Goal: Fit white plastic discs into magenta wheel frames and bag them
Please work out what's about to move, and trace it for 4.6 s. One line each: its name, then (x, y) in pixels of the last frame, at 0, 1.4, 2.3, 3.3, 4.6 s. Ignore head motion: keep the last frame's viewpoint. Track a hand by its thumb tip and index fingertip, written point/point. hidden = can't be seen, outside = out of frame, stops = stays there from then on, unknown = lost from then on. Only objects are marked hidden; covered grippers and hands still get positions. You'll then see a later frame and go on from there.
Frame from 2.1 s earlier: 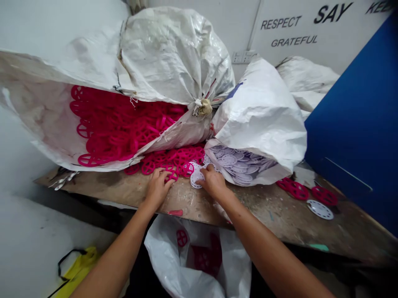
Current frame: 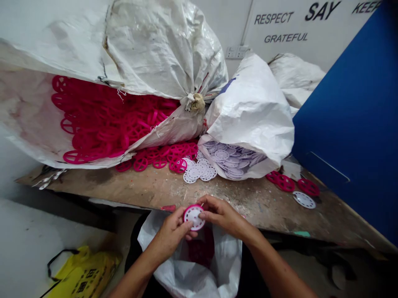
magenta wheel frame: (194, 216) (192, 193) hidden hidden hidden
white plastic disc: (195, 219) (193, 197) hidden hidden hidden
magenta wheel frame: (178, 166) (178, 166) (180, 166) (192, 202) (196, 238)
white plastic disc: hidden (200, 172) (198, 173) (193, 197) (196, 240)
left hand: (197, 224)/(198, 217) (189, 195)/(191, 186) (179, 169)/(178, 161) (189, 194)/(191, 188) (189, 226)/(191, 215)
right hand: (200, 211)/(197, 205) (199, 189)/(193, 186) (198, 178)/(196, 169) (203, 198)/(193, 191) (204, 188)/(202, 187)

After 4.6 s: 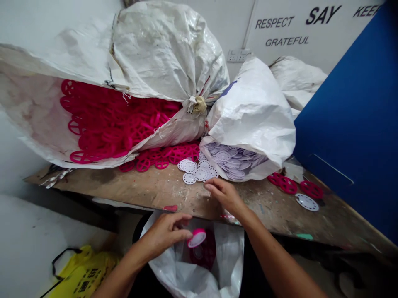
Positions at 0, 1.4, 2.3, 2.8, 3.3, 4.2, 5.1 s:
magenta wheel frame: (162, 163) (191, 195) hidden hidden hidden hidden hidden
white plastic disc: (201, 175) (192, 198) hidden hidden hidden hidden hidden
magenta wheel frame: hidden hidden (165, 156) (186, 178) (185, 185) (199, 206) (194, 193)
white plastic disc: hidden (203, 175) (201, 176) (203, 177) (200, 183) (196, 188) (195, 200)
magenta wheel frame: hidden hidden hidden (173, 170) (171, 175) (162, 173) (162, 173)
left hand: (190, 226)/(192, 215) (192, 203)/(192, 193) (176, 156)/(175, 145) (187, 186)/(190, 185) (187, 190)/(188, 174) (198, 205)/(190, 187) (193, 194)/(195, 188)
right hand: (205, 188)/(203, 188) (198, 196)/(194, 188) (203, 179)/(205, 169) (203, 181)/(201, 170) (202, 181)/(205, 181) (199, 189)/(198, 184) (200, 192)/(195, 189)

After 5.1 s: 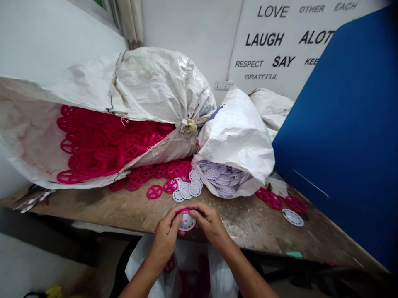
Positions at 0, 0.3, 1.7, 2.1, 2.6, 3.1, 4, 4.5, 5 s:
magenta wheel frame: (154, 192) (154, 192) (153, 206) (156, 209) (180, 216) (183, 215) hidden hidden hidden
white plastic disc: hidden hidden (194, 193) (173, 211) (192, 204) (184, 222) hidden hidden hidden
magenta wheel frame: (170, 186) (170, 186) (170, 186) (170, 186) (170, 186) (170, 186) (169, 186) (161, 195) (179, 212)
white plastic disc: hidden hidden hidden (183, 191) (183, 191) (183, 191) (184, 191) (189, 195) (181, 218)
left hand: (184, 214)/(187, 207) (188, 218)/(187, 210) (156, 204)/(153, 196) (163, 208)/(160, 205) (180, 210)/(181, 207) (182, 215)/(186, 210) (167, 189)/(170, 186) (164, 192)/(163, 188) (177, 211)/(180, 207)
right hand: (191, 211)/(186, 208) (193, 213)/(192, 205) (198, 194)/(196, 194) (180, 210)/(178, 205) (194, 207)/(192, 194) (189, 212)/(182, 208) (183, 195)/(183, 189) (192, 192)/(190, 188) (186, 209)/(182, 207)

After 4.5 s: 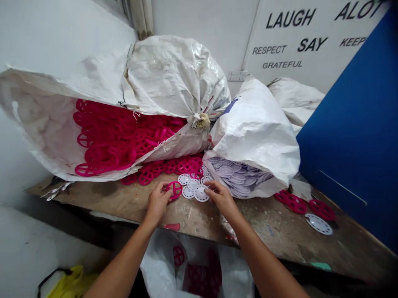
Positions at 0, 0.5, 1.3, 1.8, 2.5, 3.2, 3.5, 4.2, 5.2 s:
magenta wheel frame: (173, 191) (192, 211) (203, 271) hidden hidden hidden hidden hidden hidden
white plastic disc: (201, 193) (193, 216) (204, 273) hidden hidden hidden hidden hidden hidden
magenta wheel frame: (146, 178) (146, 178) (146, 178) (146, 180) (192, 211) hidden hidden hidden hidden
white plastic disc: hidden (194, 186) (194, 186) (194, 182) (194, 218) hidden hidden hidden hidden
magenta wheel frame: hidden hidden hidden (200, 175) (200, 190) (199, 189) (197, 188) hidden (193, 256)
white plastic disc: hidden (188, 192) (188, 192) (188, 192) (188, 192) (188, 192) (188, 192) (187, 189) (201, 207)
left hand: (175, 189)/(174, 185) (189, 210)/(193, 205) (181, 227)/(184, 215) (154, 186)/(154, 187) (189, 213)/(191, 206) (192, 228)/(194, 219) (182, 183)/(184, 179) unknown
right hand: (205, 190)/(202, 186) (199, 208)/(194, 205) (200, 195)/(197, 193) (197, 186)/(196, 187) (199, 207)/(193, 205) (204, 195)/(202, 190) (196, 195)/(197, 188) (189, 189)/(187, 183) (198, 207)/(199, 199)

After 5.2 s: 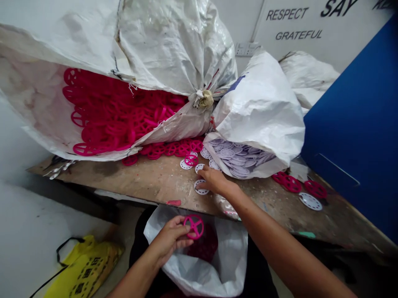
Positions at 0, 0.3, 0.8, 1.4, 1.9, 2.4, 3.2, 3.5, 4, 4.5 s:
magenta wheel frame: (193, 227) (198, 224) (199, 223) (197, 209) hidden hidden hidden hidden hidden hidden
white plastic disc: (201, 186) (202, 211) (202, 230) (198, 212) hidden hidden hidden hidden hidden hidden
magenta wheel frame: (191, 160) (191, 160) (191, 160) (191, 160) (191, 160) (194, 159) (202, 190) (204, 192) (206, 198) hidden
white plastic disc: hidden (226, 188) (226, 188) (226, 188) (225, 188) (229, 183) (211, 185) (204, 199) (205, 201) hidden
left hand: (193, 225)/(191, 221) (196, 220)/(195, 217) (199, 227)/(202, 215) (199, 216)/(196, 206) (194, 202)/(196, 197) (190, 168)/(195, 167) (200, 191)/(195, 181) (199, 194)/(200, 188) (204, 204)/(202, 195) (148, 181)/(148, 173)
right hand: (199, 186)/(199, 179) (199, 212)/(201, 202) (205, 218)/(203, 218) (203, 215)/(203, 205) (223, 192)/(221, 184) (233, 181)/(230, 182) (216, 188)/(213, 177) (210, 194)/(202, 186) (208, 204)/(206, 192) (238, 162)/(243, 152)

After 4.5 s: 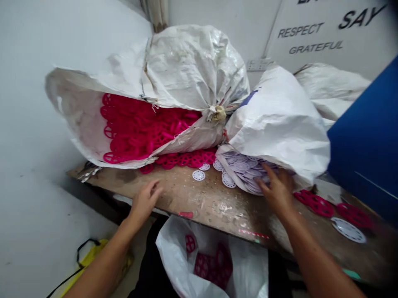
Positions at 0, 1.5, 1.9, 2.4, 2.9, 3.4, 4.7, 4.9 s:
magenta wheel frame: (147, 169) (205, 200) (205, 210) (206, 213) (211, 211) (211, 212) hidden hidden
white plastic disc: hidden (208, 200) (206, 208) (206, 210) (221, 201) (211, 220) hidden hidden
magenta wheel frame: hidden hidden hidden hidden hidden hidden (170, 165) (192, 181)
left hand: (161, 190)/(162, 182) (199, 199)/(200, 195) (199, 204)/(200, 202) (197, 206)/(202, 203) (204, 207)/(203, 207) (208, 213)/(210, 206) (178, 170)/(180, 169) (191, 185)/(190, 185)
right hand: (253, 176)/(258, 165) (214, 197)/(210, 189) (215, 206)/(211, 198) (213, 221)/(210, 212) (228, 204)/(224, 197) (216, 211)/(209, 206) (207, 191)/(204, 182) (212, 191)/(210, 183)

